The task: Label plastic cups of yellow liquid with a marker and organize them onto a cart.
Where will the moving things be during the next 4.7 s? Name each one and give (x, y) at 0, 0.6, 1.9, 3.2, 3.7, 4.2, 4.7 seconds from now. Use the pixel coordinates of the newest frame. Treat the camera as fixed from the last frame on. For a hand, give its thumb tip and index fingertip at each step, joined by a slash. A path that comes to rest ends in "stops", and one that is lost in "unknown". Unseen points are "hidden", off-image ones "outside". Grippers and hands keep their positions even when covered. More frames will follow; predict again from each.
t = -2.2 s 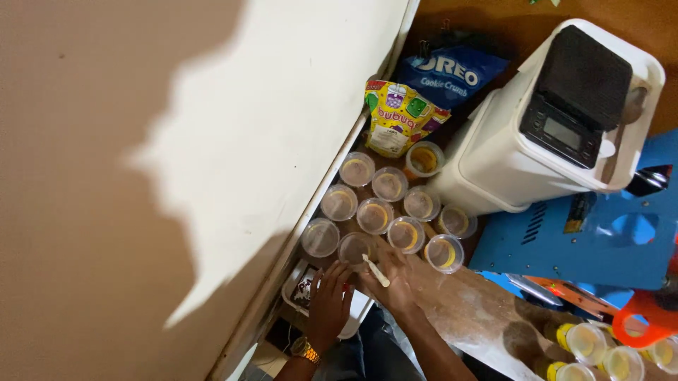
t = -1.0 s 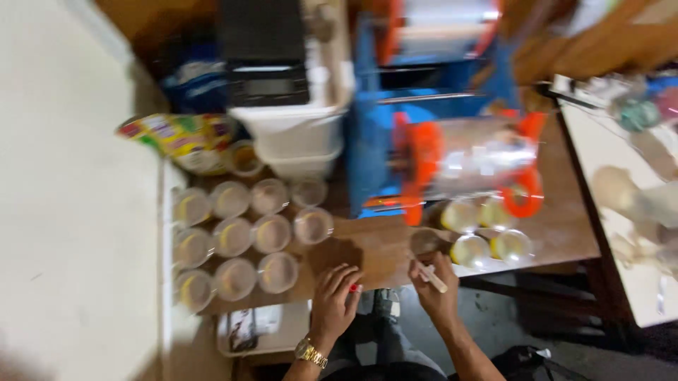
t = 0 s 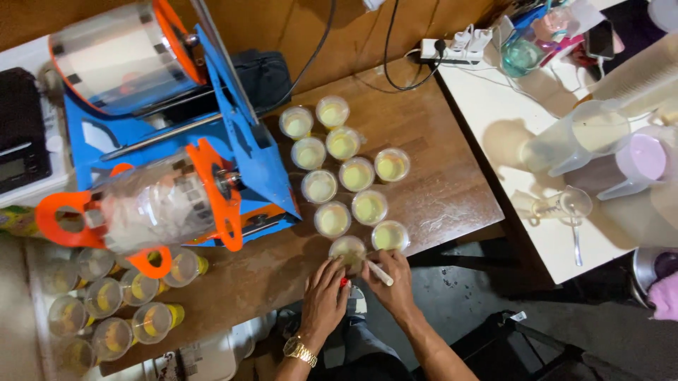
white marker pen: (379, 273) (407, 254) (344, 227) (334, 188) (370, 174) (407, 167) (412, 165)
red marker cap: (344, 282) (384, 268) (321, 245) (322, 212) (354, 196) (374, 186) (389, 180)
left hand: (348, 284)/(343, 269) (385, 272)/(380, 258) (326, 244)/(318, 232) (326, 212)/(314, 200) (357, 195)/(348, 187) (377, 187)/(369, 172) (390, 181)/(384, 170)
right hand: (363, 267)/(369, 260) (397, 248)/(403, 243) (336, 227)/(340, 219) (327, 194)/(327, 181) (361, 176)/(366, 167) (391, 165)/(397, 160) (400, 160)/(406, 155)

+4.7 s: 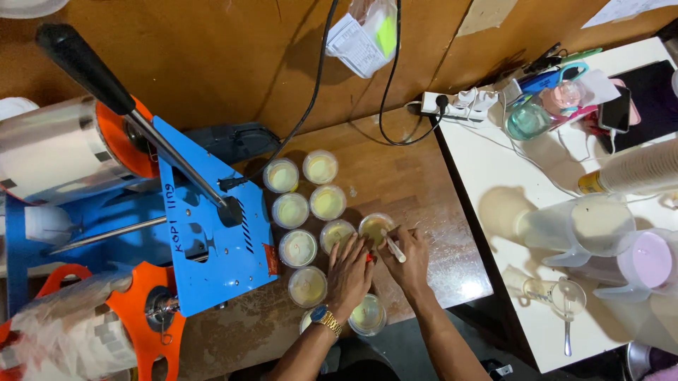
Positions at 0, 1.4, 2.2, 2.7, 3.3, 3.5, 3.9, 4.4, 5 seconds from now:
white marker pen: (394, 248) (294, 217) (292, 182) (290, 182) (329, 168) (328, 167) (309, 205) (293, 214) (299, 217)
red marker cap: (370, 257) (300, 241) (302, 212) (303, 206) (331, 203) (330, 202) (300, 235) (300, 244) (301, 244)
left hand: (370, 260)/(366, 245) (293, 240)/(280, 229) (291, 211)/(280, 200) (291, 204)/(281, 193) (321, 197)/(313, 186) (319, 197)/(311, 184) (290, 225)/(279, 213) (285, 240)/(272, 227) (285, 242)/(273, 230)
right hand: (382, 240)/(389, 235) (289, 225)/(292, 211) (284, 185)/(288, 175) (281, 187)/(284, 171) (317, 168)/(322, 162) (317, 168)/(323, 162) (299, 208)/(302, 196) (286, 221)/(288, 209) (290, 223)/(291, 213)

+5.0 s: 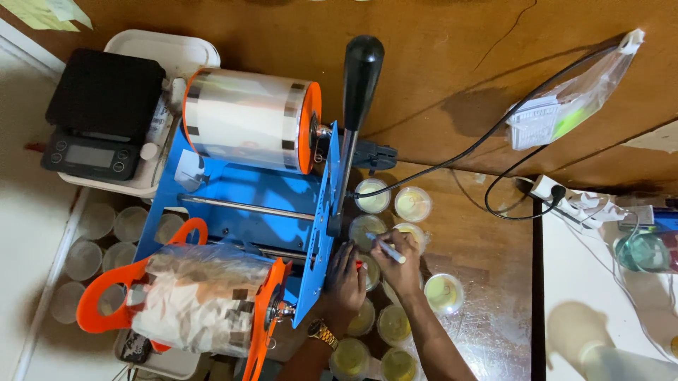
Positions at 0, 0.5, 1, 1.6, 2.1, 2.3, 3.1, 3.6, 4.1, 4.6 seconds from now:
white marker pen: (389, 250) (418, 297) (461, 320) (498, 337) (442, 301) stops
red marker cap: (359, 265) (368, 280) (409, 305) (415, 310) (420, 314) stops
sealed cup of yellow drink: (350, 358) (350, 358) (350, 358) (350, 358) (350, 358) (350, 358) outside outside outside outside
sealed cup of yellow drink: (398, 365) (398, 365) (398, 365) (398, 365) (398, 365) (402, 363) outside outside outside outside
left hand: (362, 266)/(354, 248) (372, 290)/(369, 283) (416, 325)/(417, 316) (487, 356)/(480, 344) (375, 346)/(378, 332) (340, 362)/(334, 339) outside outside outside outside
right hand: (374, 250)/(380, 242) (399, 292)/(402, 287) (442, 323)/(443, 322) (475, 332)/(468, 340) (448, 321)/(452, 326) (418, 367)/(428, 350) outside outside outside outside

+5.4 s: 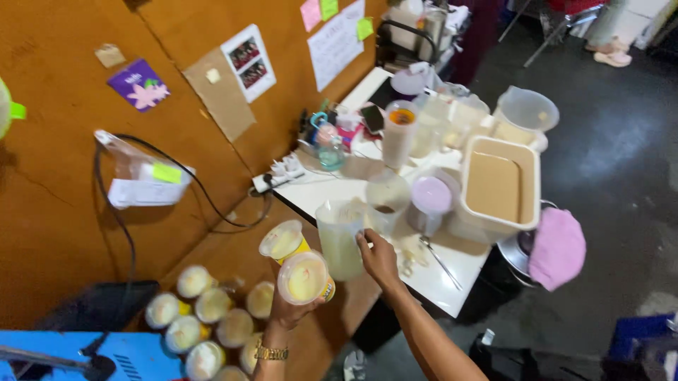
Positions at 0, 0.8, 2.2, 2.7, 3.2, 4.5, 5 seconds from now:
sealed cup of yellow drink: (304, 279) (422, 298) outside outside outside hidden outside
sealed cup of yellow drink: (284, 242) (440, 249) outside outside outside hidden outside
sealed cup of yellow drink: hidden hidden hidden hidden hidden (232, 374) outside
sealed cup of yellow drink: hidden hidden hidden hidden hidden (252, 349) outside
clear plastic pitcher with pale green residue: (341, 238) (329, 178) stops
left hand: (324, 300)/(307, 261) (411, 328)/(431, 274) outside outside outside outside/(208, 371) outside/(402, 356)
right hand: (357, 238)/(358, 239) (444, 271)/(441, 249) outside outside outside (251, 373)/(255, 328) outside

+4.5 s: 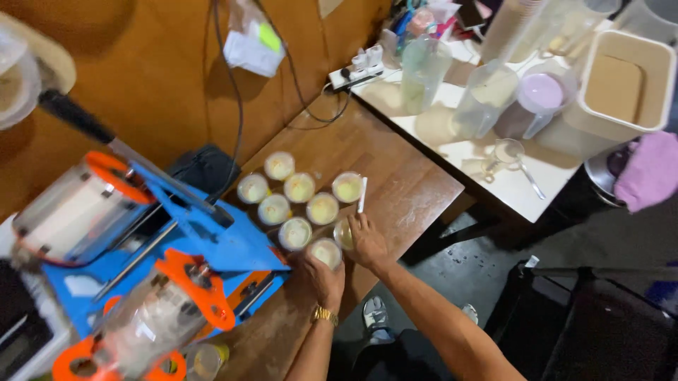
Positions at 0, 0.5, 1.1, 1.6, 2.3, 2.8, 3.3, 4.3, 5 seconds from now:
sealed cup of yellow drink: (324, 255) (529, 270) outside outside outside stops
sealed cup of yellow drink: (346, 234) (620, 310) outside stops
sealed cup of yellow drink: (322, 208) (322, 208) (322, 208) (322, 208) (322, 208) (322, 208) (322, 208) (593, 257) outside
sealed cup of yellow drink: (347, 187) (347, 187) (347, 187) (347, 187) (347, 187) (347, 187) (347, 187) outside outside
left hand: (345, 263)/(310, 247) (553, 291)/(533, 236) outside outside outside outside (363, 208)/(333, 194) (629, 276)/(641, 217) outside
right hand: (347, 254)/(352, 215) (594, 310)/(656, 302) outside outside outside outside (376, 210)/(375, 179) (677, 296)/outside outside

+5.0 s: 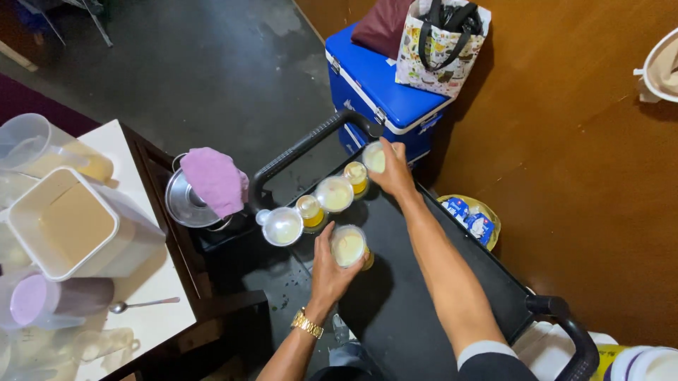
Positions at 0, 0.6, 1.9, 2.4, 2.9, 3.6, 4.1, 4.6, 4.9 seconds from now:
sealed cup of yellow drink: (349, 246) (395, 212) hidden hidden hidden (392, 180) stops
sealed cup of yellow drink: outside outside outside outside outside (315, 293) (343, 236) (352, 221) (352, 221)
sealed cup of yellow drink: outside outside outside outside outside (367, 209) (370, 194) stops
left hand: (366, 257)/(331, 223) (381, 204)/(377, 203) outside outside outside (295, 269)/(318, 269) (332, 216)/(351, 226) (339, 236)/(354, 246) (226, 300)/(239, 304)
right hand: (370, 174)/(384, 140) (395, 215)/(398, 199) outside outside outside (351, 222)/(380, 195) (360, 207)/(386, 178) (355, 216)/(367, 187) (193, 284)/(186, 272)

